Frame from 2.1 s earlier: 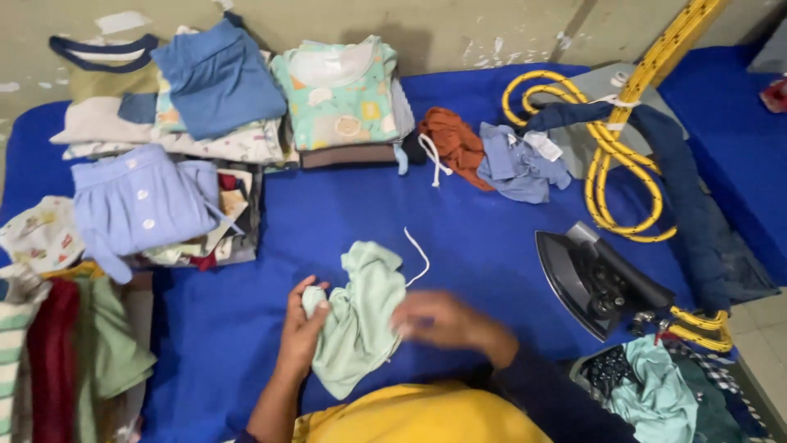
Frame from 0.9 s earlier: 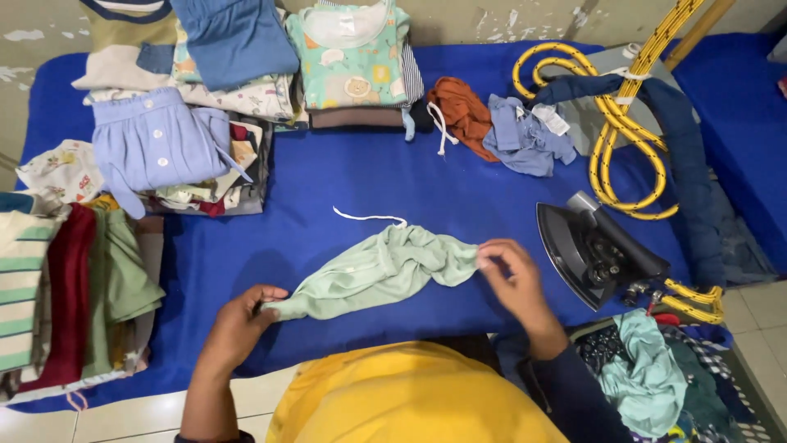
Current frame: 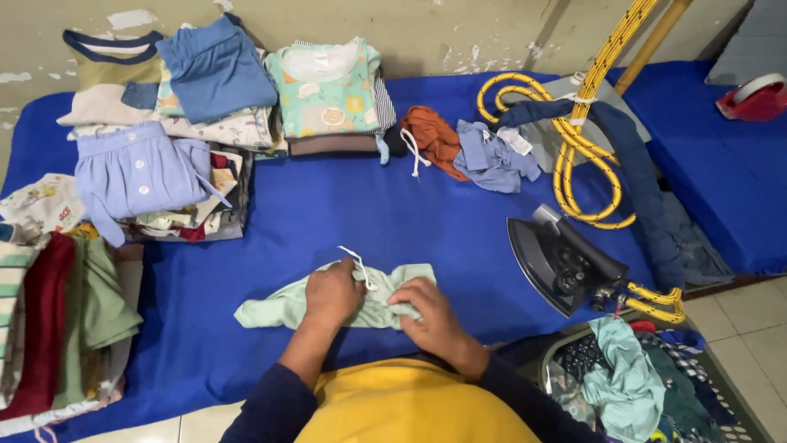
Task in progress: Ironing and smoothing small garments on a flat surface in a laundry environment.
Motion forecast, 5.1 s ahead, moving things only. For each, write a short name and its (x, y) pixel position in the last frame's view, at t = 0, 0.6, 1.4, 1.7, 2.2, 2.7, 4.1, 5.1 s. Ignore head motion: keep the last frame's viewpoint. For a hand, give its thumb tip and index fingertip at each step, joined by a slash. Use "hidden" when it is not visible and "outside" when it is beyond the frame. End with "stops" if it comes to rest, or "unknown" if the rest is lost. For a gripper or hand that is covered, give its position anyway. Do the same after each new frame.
mint green drawstring shorts: (363, 299) (413, 312) (384, 161) (379, 245) (375, 204) (380, 274) (370, 259) (363, 261)
left hand: (359, 282)/(352, 273) (465, 342)/(470, 338) (329, 227)/(299, 223) (305, 223)/(289, 205) (276, 278)/(266, 260) (274, 318)/(252, 292) (354, 305)/(348, 264) (351, 290)/(333, 244)
right hand: (400, 313)/(390, 302) (424, 296)/(415, 268) (457, 260)/(461, 216) (448, 244)/(447, 197) (474, 259)/(483, 244) (505, 285)/(507, 271) (426, 331)/(424, 296) (366, 219)/(366, 187)

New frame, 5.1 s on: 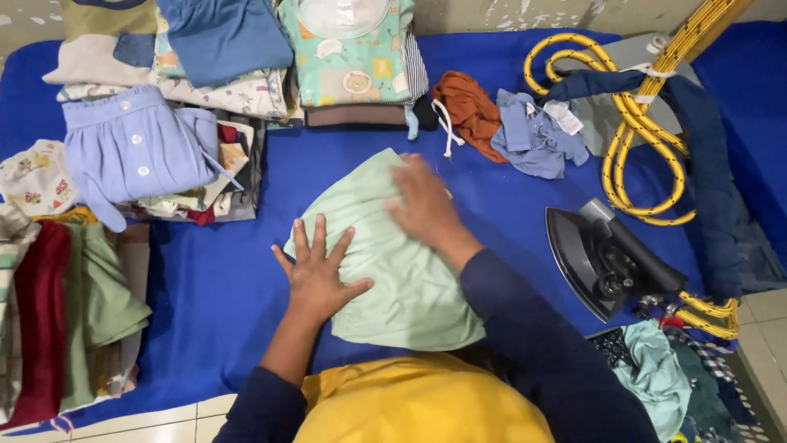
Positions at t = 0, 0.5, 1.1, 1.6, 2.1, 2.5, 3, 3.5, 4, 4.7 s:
mint green drawstring shorts: (384, 252) (381, 249) (379, 263) (379, 263) (379, 263) (379, 263) (379, 263) (385, 261) (386, 261) (364, 257)
black steam iron: (604, 261) (604, 261) (604, 264) (430, 223) (402, 179) (359, 266) (477, 310) (589, 263) stops
left hand: (370, 283)/(351, 231) (366, 283)/(348, 230) (290, 312)/(278, 282) (244, 326)/(241, 314) (232, 329)/(242, 323) (243, 327)/(248, 324) (334, 342)/(347, 325) (348, 345)/(352, 330) (314, 308)/(309, 293) (299, 290)/(301, 277)
right hand: (388, 203)/(389, 168) (420, 336)/(408, 283) (599, 227)/(604, 229) (412, 205)/(435, 199) (369, 156)/(394, 141) (323, 261)/(347, 231) (446, 303)/(473, 270) (485, 352)/(477, 329) (450, 221)/(443, 199) (367, 234)/(369, 194)

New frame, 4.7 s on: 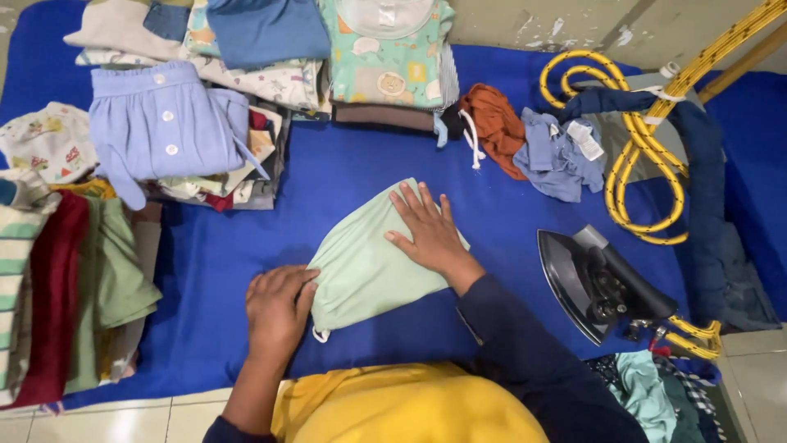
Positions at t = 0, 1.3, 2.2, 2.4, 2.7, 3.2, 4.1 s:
mint green drawstring shorts: (381, 258) (385, 256) (385, 256) (389, 255) (376, 297) (369, 289) (382, 299)
black steam iron: (596, 284) (582, 290) (520, 221) (556, 222) stops
left hand: (314, 286)/(317, 272) (305, 309)/(294, 280) (304, 311)/(317, 281) (311, 299)/(319, 281) (326, 375)/(323, 353) (328, 282)/(324, 250) (333, 317)/(321, 263)
right hand: (387, 236)/(392, 196) (585, 270)/(591, 276) (513, 180)/(535, 178) (448, 259)/(455, 228) (377, 378)/(363, 357) (414, 297)/(421, 260) (521, 241)/(533, 215)

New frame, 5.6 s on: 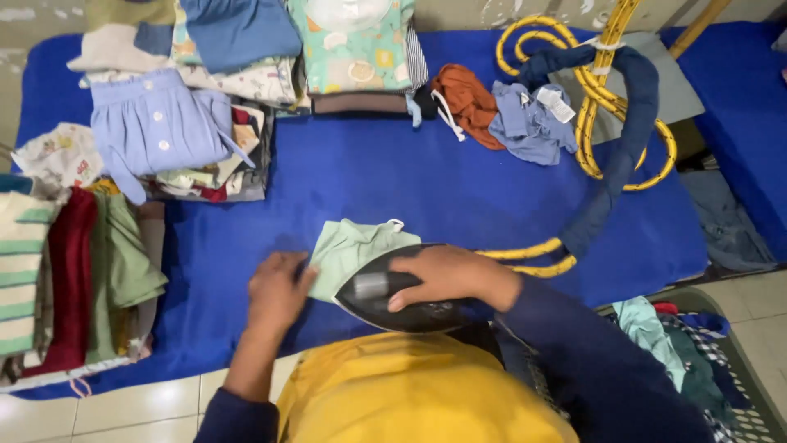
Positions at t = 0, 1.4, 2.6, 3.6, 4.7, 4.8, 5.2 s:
black steam iron: (406, 293) (549, 247) (520, 204) (520, 204) (408, 247) (372, 257) (467, 232)
left hand: (314, 268)/(307, 258) (347, 356)/(361, 323) (350, 242)/(366, 227) (390, 286)/(382, 224) (356, 345)/(365, 336) (365, 333)/(380, 320) (376, 319)/(379, 304)
right hand: (387, 307)/(383, 270) (537, 233)/(548, 213) (412, 258)/(414, 244) (417, 287)/(421, 257) (398, 235)/(409, 213) (346, 253)/(364, 228) (448, 201)/(469, 197)

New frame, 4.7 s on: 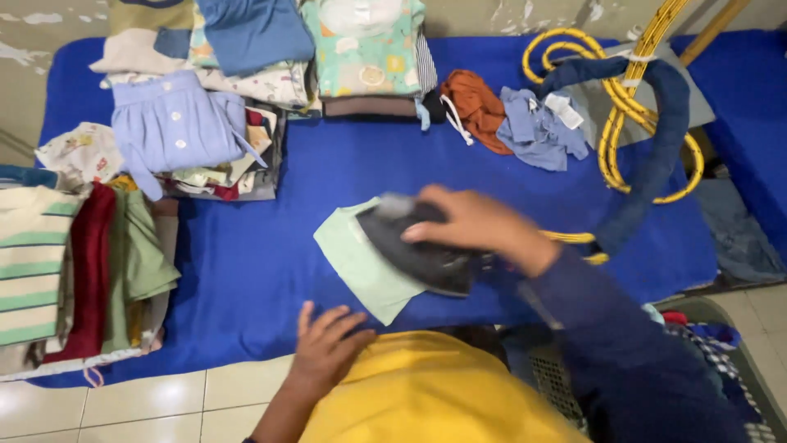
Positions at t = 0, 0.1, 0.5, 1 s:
mint green drawstring shorts: (366, 258) (366, 258) (366, 258) (377, 194)
black steam iron: (416, 246) (380, 255) (473, 233) (562, 231)
left hand: (362, 342)/(371, 334) (372, 331)/(386, 319) (382, 317)/(386, 302) (362, 154)/(352, 151)
right hand: (406, 234)/(417, 214) (354, 251)/(373, 227) (455, 203)/(477, 199) (560, 192)/(581, 198)

